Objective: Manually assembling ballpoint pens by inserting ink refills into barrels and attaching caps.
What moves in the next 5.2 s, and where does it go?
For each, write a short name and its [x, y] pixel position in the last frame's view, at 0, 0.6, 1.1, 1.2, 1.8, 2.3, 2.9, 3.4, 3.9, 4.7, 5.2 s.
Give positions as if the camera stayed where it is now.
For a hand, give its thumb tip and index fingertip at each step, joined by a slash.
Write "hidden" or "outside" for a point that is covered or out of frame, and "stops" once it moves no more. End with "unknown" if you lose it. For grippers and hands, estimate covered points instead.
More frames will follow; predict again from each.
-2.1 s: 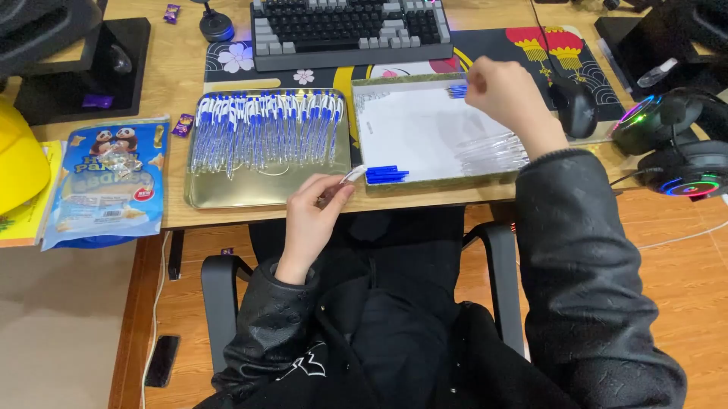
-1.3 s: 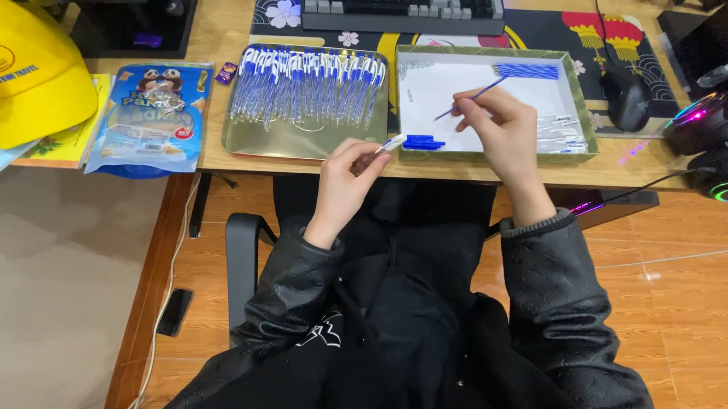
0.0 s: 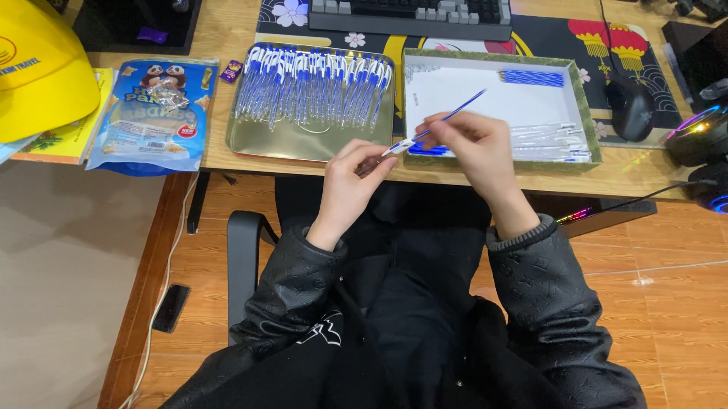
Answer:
clear pen barrel with white clip: [384, 156] [385, 155] [383, 149] [383, 150] [392, 155] [392, 156] [394, 161] [395, 159] [403, 161] [401, 179] [402, 179]
blue pen plunger cap: hidden hidden [433, 120] [439, 125] [434, 142] [431, 144] [419, 151] [422, 150] [430, 157] [433, 174] [431, 177]
left hand: [394, 161]/[391, 150] [396, 161]/[393, 151] [389, 157]/[386, 147] [387, 156]/[385, 145] [390, 161]/[390, 151] [389, 160]/[389, 151] [394, 162]/[394, 154] [393, 162]/[391, 154] [400, 168]/[400, 154] [403, 187]/[395, 179] [407, 187]/[396, 167]
right hand: [430, 125]/[425, 126] [434, 138]/[430, 133] [447, 125]/[442, 115] [453, 125]/[449, 120] [443, 137]/[436, 136] [438, 138]/[433, 136] [421, 149]/[417, 145] [425, 150]/[422, 145] [434, 171]/[428, 154] [455, 199]/[443, 179] [440, 200]/[433, 174]

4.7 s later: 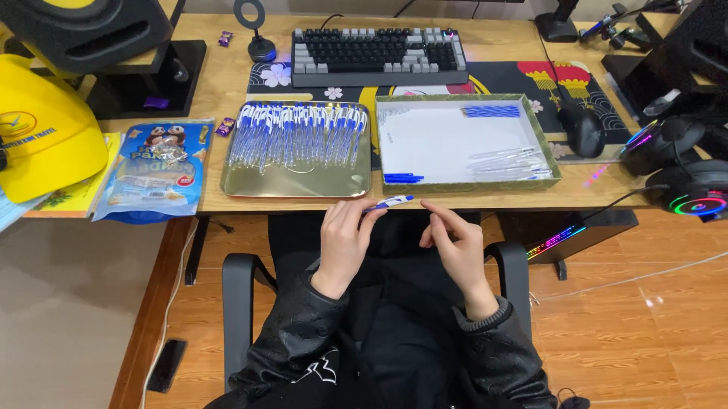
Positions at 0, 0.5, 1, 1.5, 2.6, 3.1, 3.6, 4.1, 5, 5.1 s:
clear pen barrel with white clip: [382, 204] [383, 205] [380, 207] [381, 204] [252, 125] hidden hidden hidden hidden hidden
clear pen barrel with white clip: hidden hidden hidden hidden hidden hidden hidden [457, 114] [319, 164] [324, 163]
left hand: [384, 211]/[376, 205] [388, 211]/[376, 194] [389, 213]/[380, 196] [387, 211]/[379, 199] [267, 132]/[271, 129] [287, 139]/[287, 137] [323, 145]/[326, 136] [361, 164]/[367, 156] [348, 162]/[340, 161] [345, 166]/[336, 169]
right hand: [433, 219]/[420, 201] [421, 221]/[411, 199] [422, 221]/[411, 198] [424, 221]/[412, 200] [431, 213]/[419, 196] [482, 125]/[470, 116] [499, 145]/[493, 147] [465, 128]/[464, 114] [396, 120]/[393, 118] [405, 126]/[401, 123]

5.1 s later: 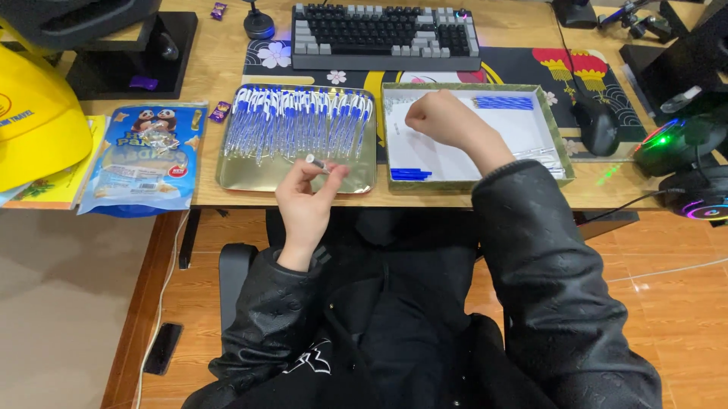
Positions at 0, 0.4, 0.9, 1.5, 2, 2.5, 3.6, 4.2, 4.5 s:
clear pen barrel with white clip: [322, 166] [346, 177] [362, 188] [354, 199] [358, 205] [359, 201] [364, 187] stops
left hand: [345, 169]/[335, 172] [358, 180]/[344, 182] [370, 196]/[372, 172] [367, 198]/[368, 189] [372, 203]/[376, 198] [373, 202]/[363, 198] [368, 195]/[364, 180] stops
right hand: [408, 123]/[405, 119] [398, 128]/[400, 127] [394, 135]/[396, 126] [377, 196]/[368, 187] [380, 197]/[374, 190] [380, 195]/[373, 189] [450, 120]/[450, 118] [506, 120]/[508, 121] [504, 111]/[508, 115]

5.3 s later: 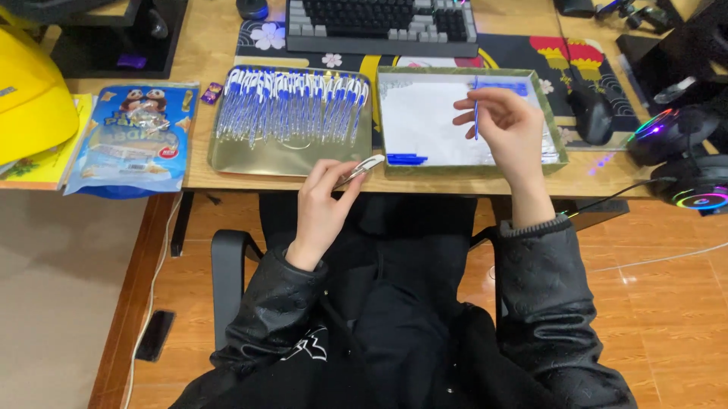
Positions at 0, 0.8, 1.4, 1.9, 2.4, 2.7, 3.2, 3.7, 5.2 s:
clear pen barrel with white clip: [357, 170] [364, 174] [361, 175] [360, 174] [364, 175] [365, 178] [371, 185] stops
blue ink refill: [475, 111] [435, 136] hidden hidden hidden hidden hidden hidden hidden
blue pen plunger cap: hidden hidden [404, 157] [400, 147] [415, 136] [424, 130] [416, 161] [411, 162] [398, 170]
left hand: [362, 176]/[359, 163] [367, 182]/[364, 169] [367, 180]/[364, 169] [366, 178]/[363, 166] [368, 182]/[366, 171] [368, 185]/[366, 175] [375, 188]/[371, 181] stops
right hand: [479, 109]/[470, 94] [419, 144]/[412, 140] [406, 153]/[403, 148] [405, 150]/[405, 145] [420, 140]/[414, 132] [420, 135]/[420, 124] [409, 164]/[413, 156] [401, 165]/[405, 156] [401, 167]/[400, 166]

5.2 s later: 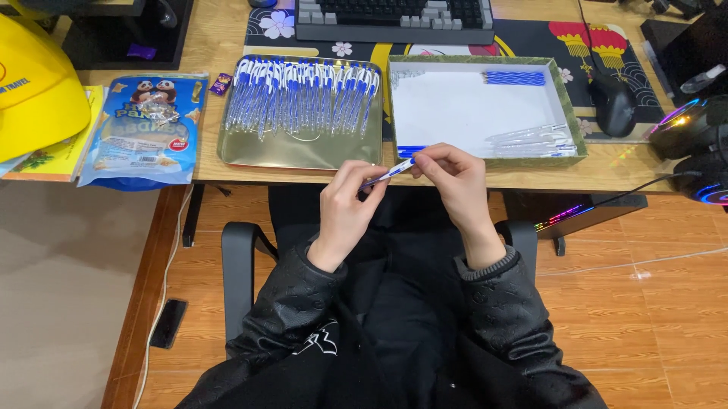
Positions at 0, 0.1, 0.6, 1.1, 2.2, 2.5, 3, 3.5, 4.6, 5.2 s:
blue pen plunger cap: [413, 160] [415, 160] [420, 180] [427, 182] [416, 177] [420, 179] [423, 184] [421, 183] stops
left hand: [386, 178]/[385, 171] [387, 178]/[386, 170] [391, 183]/[386, 155] [394, 187]/[391, 178] [386, 185]/[382, 174] [389, 186]/[384, 176] [394, 190]/[391, 178] [391, 188]/[387, 173] [392, 188]/[387, 170] [390, 186]/[387, 176]
right hand: [417, 158]/[415, 157] [417, 157]/[415, 158] [425, 189]/[418, 178] [445, 194]/[434, 179] [430, 200]/[426, 173] [425, 205]/[424, 173] [433, 203]/[427, 174] [432, 206]/[424, 179] [432, 204]/[423, 178] [398, 213]/[386, 202]

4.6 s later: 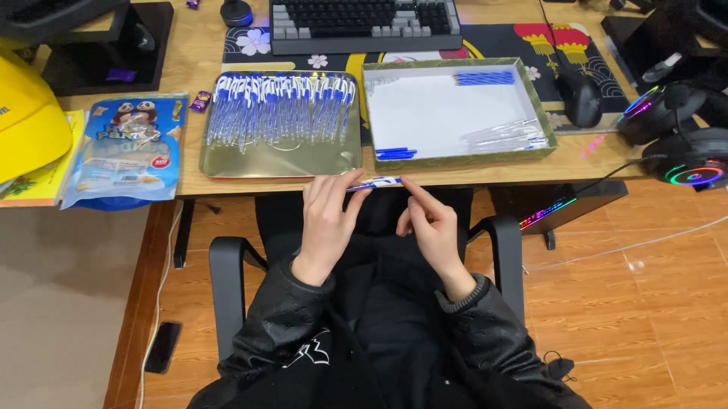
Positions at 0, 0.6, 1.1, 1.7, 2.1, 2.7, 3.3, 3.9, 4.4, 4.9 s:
clear pen barrel with white clip: [367, 185] [368, 182] [251, 118] hidden hidden hidden hidden hidden hidden hidden
clear pen barrel with white clip: hidden hidden hidden hidden [505, 118] [472, 117] [348, 110] [318, 116] [306, 109] [347, 129]
left hand: [370, 189]/[364, 172] [368, 188]/[364, 178] [255, 134]/[252, 114] [304, 116]/[298, 120] [296, 112]/[266, 103] [302, 106]/[266, 89] [348, 115]/[354, 103] [318, 113]/[323, 115] [324, 116]/[326, 114] [350, 140]/[346, 125]
right hand: [411, 203]/[401, 179] [381, 215]/[368, 205] [378, 218]/[363, 207] [412, 193]/[395, 187] [494, 111]/[487, 109] [473, 110]/[470, 107] [377, 118]/[373, 103] [387, 105]/[374, 102] [402, 102]/[389, 105] [386, 119]/[378, 110]

